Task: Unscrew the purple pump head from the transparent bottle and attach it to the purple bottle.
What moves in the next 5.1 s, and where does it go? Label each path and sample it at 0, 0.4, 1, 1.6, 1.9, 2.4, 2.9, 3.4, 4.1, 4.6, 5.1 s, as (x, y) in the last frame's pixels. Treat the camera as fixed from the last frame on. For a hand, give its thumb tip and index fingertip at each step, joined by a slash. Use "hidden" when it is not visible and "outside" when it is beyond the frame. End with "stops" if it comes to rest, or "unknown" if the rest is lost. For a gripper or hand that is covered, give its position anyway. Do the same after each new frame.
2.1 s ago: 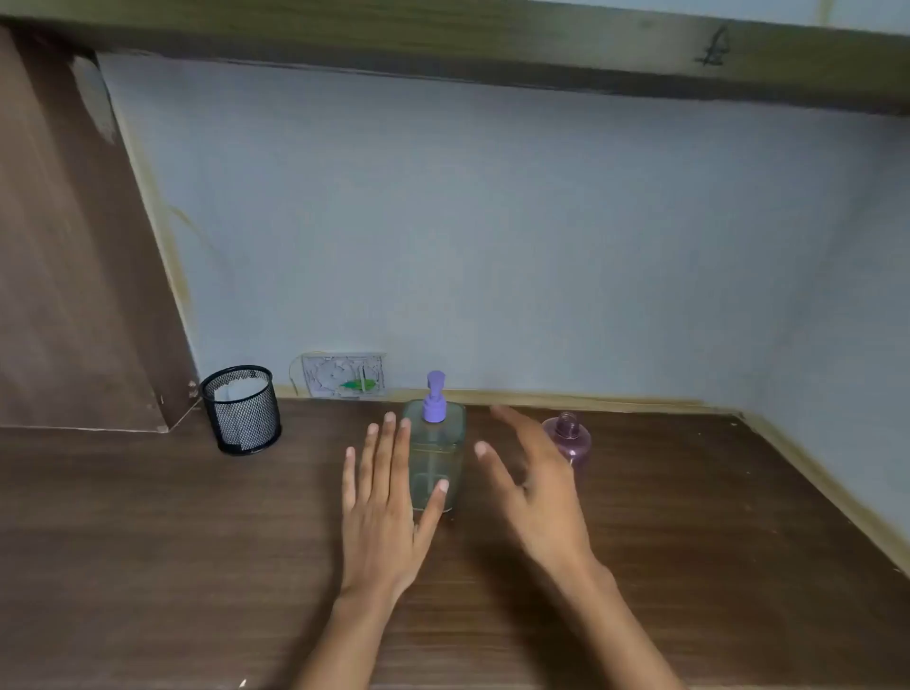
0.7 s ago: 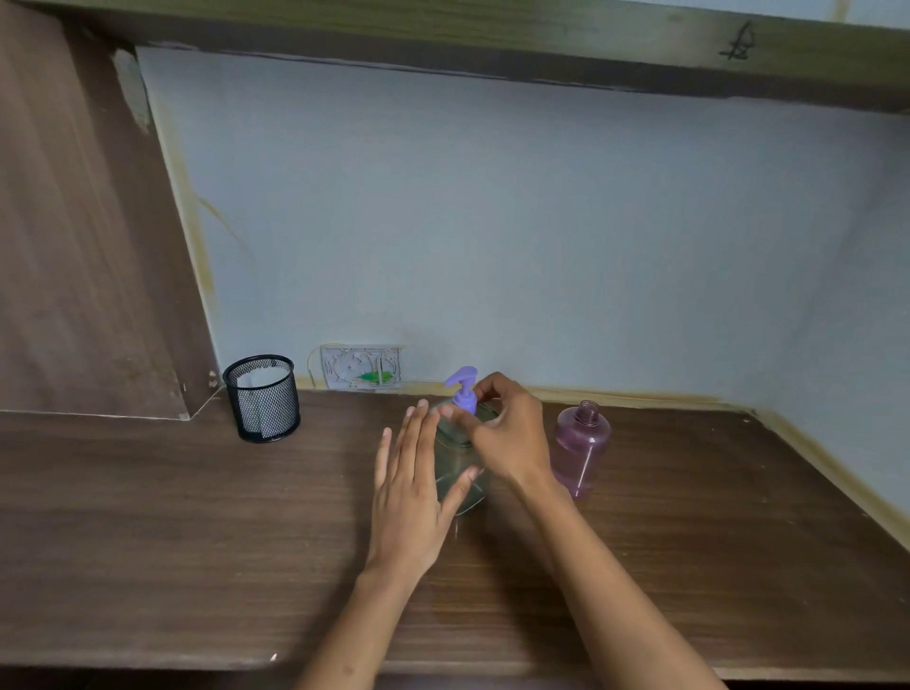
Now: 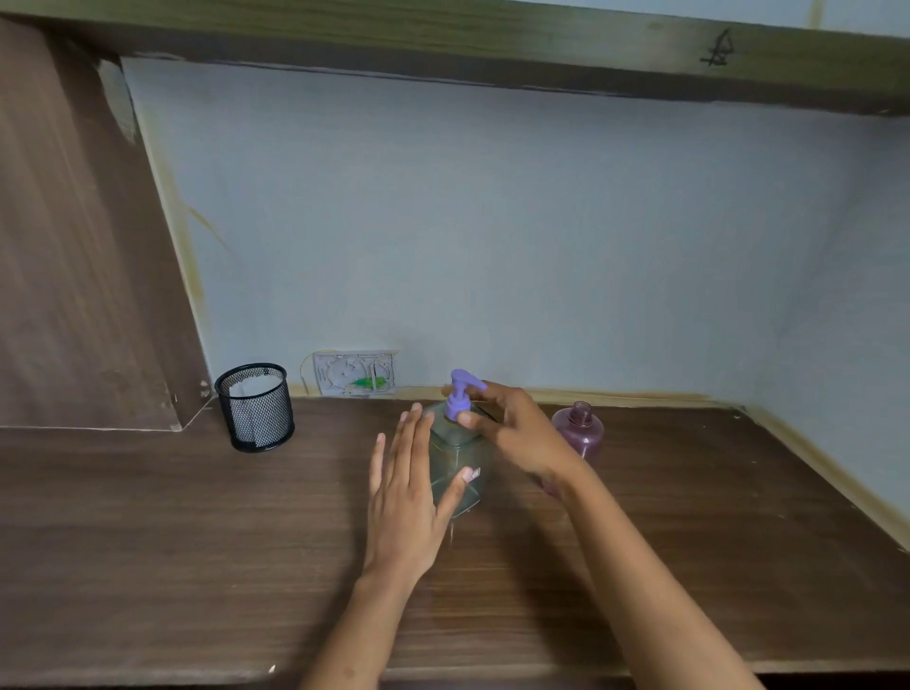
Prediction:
right hand: (459, 418)/(448, 393) (431, 410)/(475, 370) (439, 408)/(480, 363) (451, 406)/(476, 362) (439, 405)/(477, 367) (433, 406)/(493, 368) (439, 405)/(492, 364) (441, 414)/(484, 359) (436, 406)/(479, 380) (435, 401)/(475, 377) (430, 404)/(494, 354)

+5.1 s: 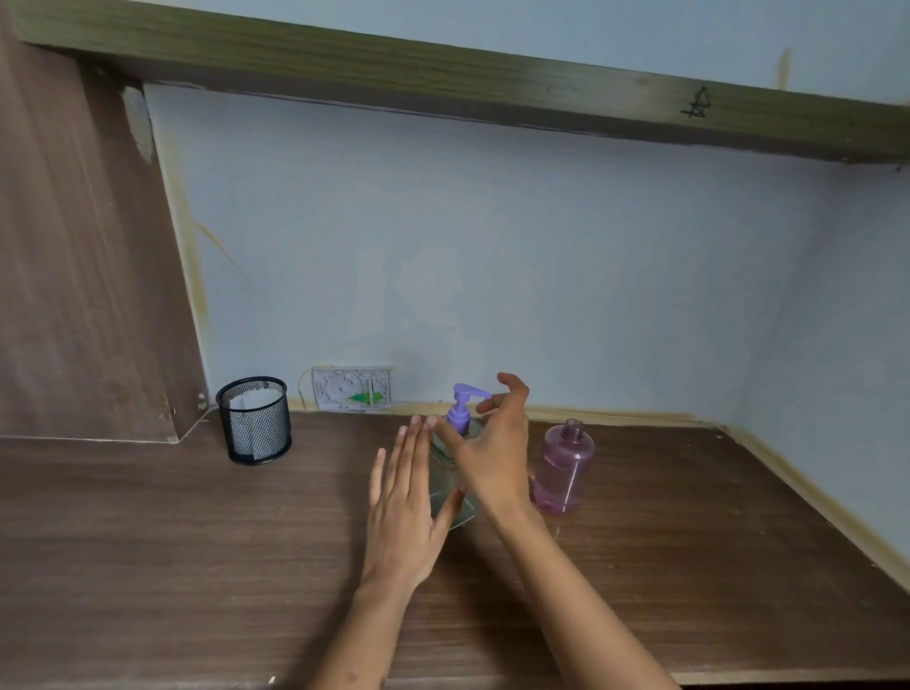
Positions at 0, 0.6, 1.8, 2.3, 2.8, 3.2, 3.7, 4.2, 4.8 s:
purple pump head: (461, 407) (457, 403) (581, 315) (653, 325) (628, 337) (590, 385) (576, 412) stops
left hand: (458, 477)/(424, 424) (459, 477)/(425, 426) (471, 476)/(417, 440) (541, 492)/(498, 431) (577, 486)/(542, 431) (561, 481)/(544, 430) stops
right hand: (430, 419)/(491, 372) (437, 420)/(490, 368) (573, 330)/(648, 264) (647, 340)/(723, 280) (625, 350)/(686, 294) (587, 399)/(630, 342) (580, 428)/(606, 370) (564, 428)/(606, 387) (571, 429)/(602, 388)

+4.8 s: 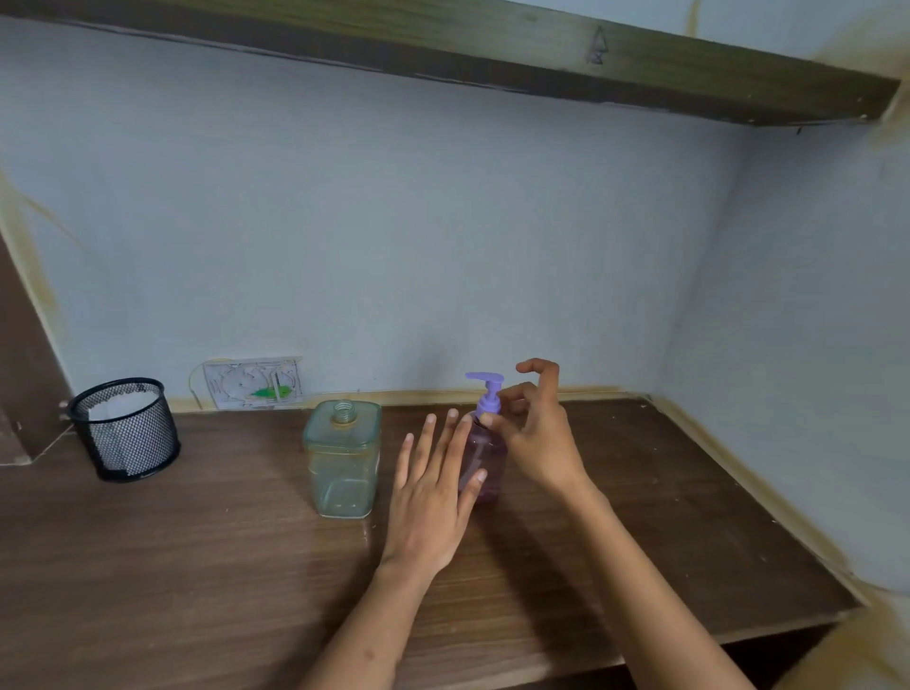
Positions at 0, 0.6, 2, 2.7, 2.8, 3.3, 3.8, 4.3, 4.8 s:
right hand: (485, 414)/(515, 368) (498, 409)/(511, 352) (490, 414)/(515, 350) (480, 412)/(508, 364) (479, 411)/(510, 366) (477, 415)/(509, 366) (483, 420)/(507, 359) (480, 418)/(499, 366) (484, 417)/(517, 389)

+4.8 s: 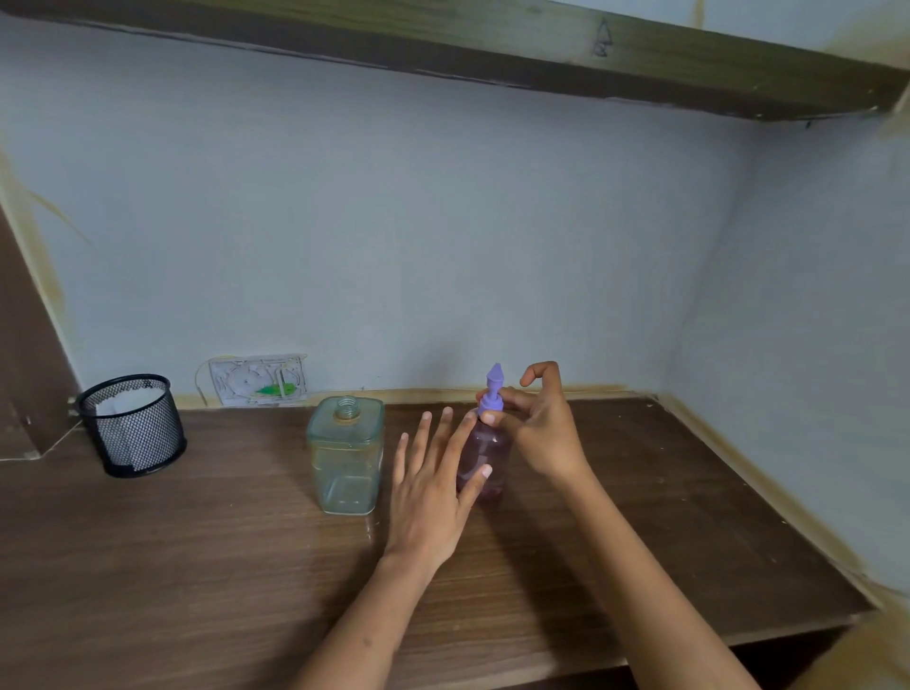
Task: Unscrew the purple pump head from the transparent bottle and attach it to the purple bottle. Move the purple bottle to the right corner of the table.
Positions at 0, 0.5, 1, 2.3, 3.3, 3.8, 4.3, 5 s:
purple pump head: (492, 390) (493, 390) (493, 391) (509, 392) (587, 414) (597, 421) stops
round purple bottle: (488, 454) (487, 455) (489, 456) (490, 456) (576, 480) (582, 480) stops
left hand: (484, 463)/(467, 412) (482, 462)/(466, 409) (483, 461)/(467, 410) (484, 466)/(462, 413) (459, 460)/(442, 419) (464, 463)/(450, 424) (460, 463)/(446, 426) (463, 466)/(451, 431)
right hand: (487, 413)/(520, 385) (483, 411)/(520, 388) (489, 414)/(515, 383) (498, 412)/(504, 390) (588, 433)/(581, 380) (607, 410)/(600, 386) (596, 415)/(588, 407) (601, 409)/(595, 393)

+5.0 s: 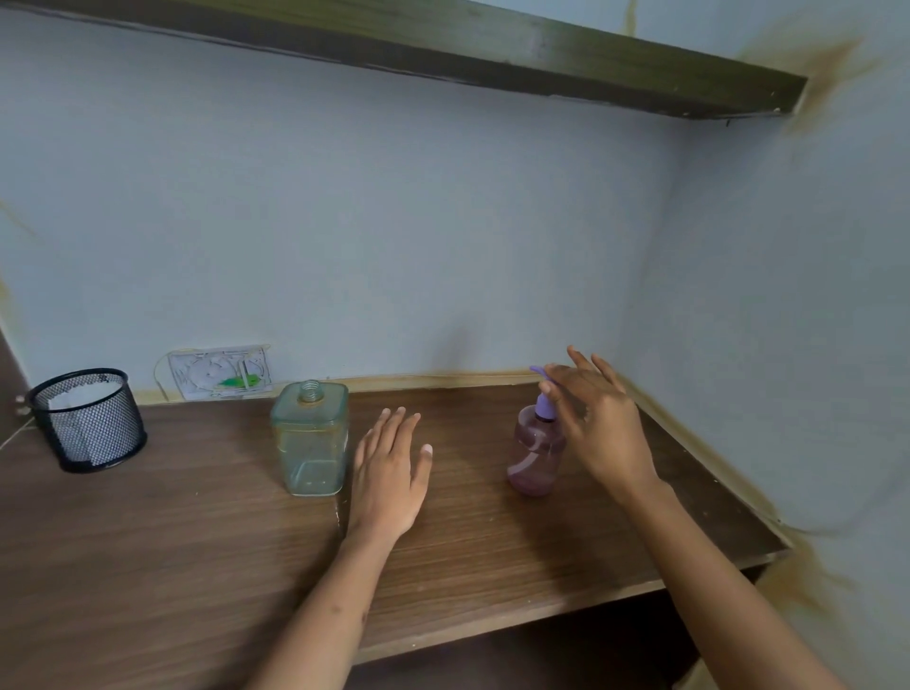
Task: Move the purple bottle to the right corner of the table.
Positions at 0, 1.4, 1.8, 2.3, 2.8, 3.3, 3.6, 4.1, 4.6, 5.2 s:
purple pump head: (546, 397) (544, 395) (541, 394) (547, 389) (548, 394) (573, 380) (608, 343) (623, 330) stops
round purple bottle: (536, 450) (532, 450) (529, 449) (531, 450) (538, 449) (564, 429) (600, 386) (617, 368) stops
left hand: (425, 443)/(414, 413) (432, 438)/(423, 409) (432, 437)/(422, 409) (429, 440)/(422, 413) (431, 445)/(426, 415) (543, 428)/(538, 401) (595, 374)/(582, 364) (614, 346)/(604, 349) (591, 380)/(578, 359) (365, 430)/(366, 386)
right hand: (549, 383)/(544, 370) (542, 391)/(539, 373) (532, 390)/(536, 384) (530, 400)/(545, 364) (507, 454)/(550, 415) (537, 438)/(569, 397) (588, 397)/(605, 364) (610, 376)/(619, 350) (609, 373)/(640, 352) (424, 424)/(428, 393)

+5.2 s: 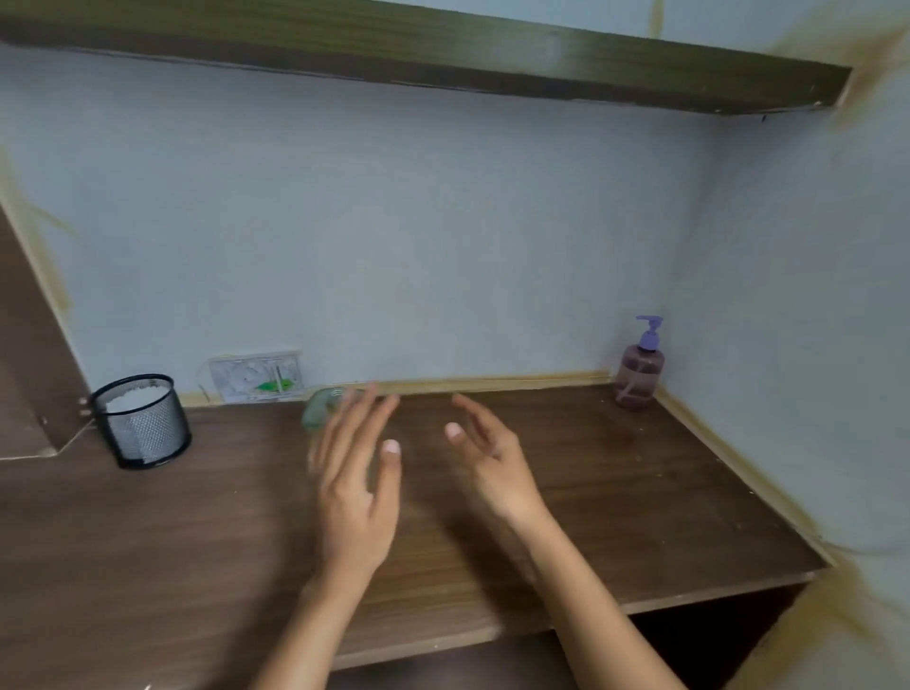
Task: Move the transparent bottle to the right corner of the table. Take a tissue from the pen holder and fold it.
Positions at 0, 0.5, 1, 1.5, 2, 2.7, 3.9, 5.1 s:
transparent greenish square bottle: (321, 414) (385, 429) (626, 422) (713, 426) stops
white tissue: hidden hidden hidden hidden hidden hidden (128, 404) (297, 417)
left hand: (389, 438)/(390, 395) (358, 449)/(357, 417) (623, 419)/(602, 406) (723, 432)/(719, 422) (706, 431)/(690, 412) (383, 453)/(390, 423) (205, 462)/(186, 437) (259, 429)/(284, 426)
right hand: (447, 431)/(452, 399) (392, 453)/(415, 414) (634, 431)/(658, 401) (719, 435)/(747, 414) (729, 444)/(783, 424) (482, 440)/(482, 408) (128, 400)/(133, 384) (305, 413)/(316, 384)

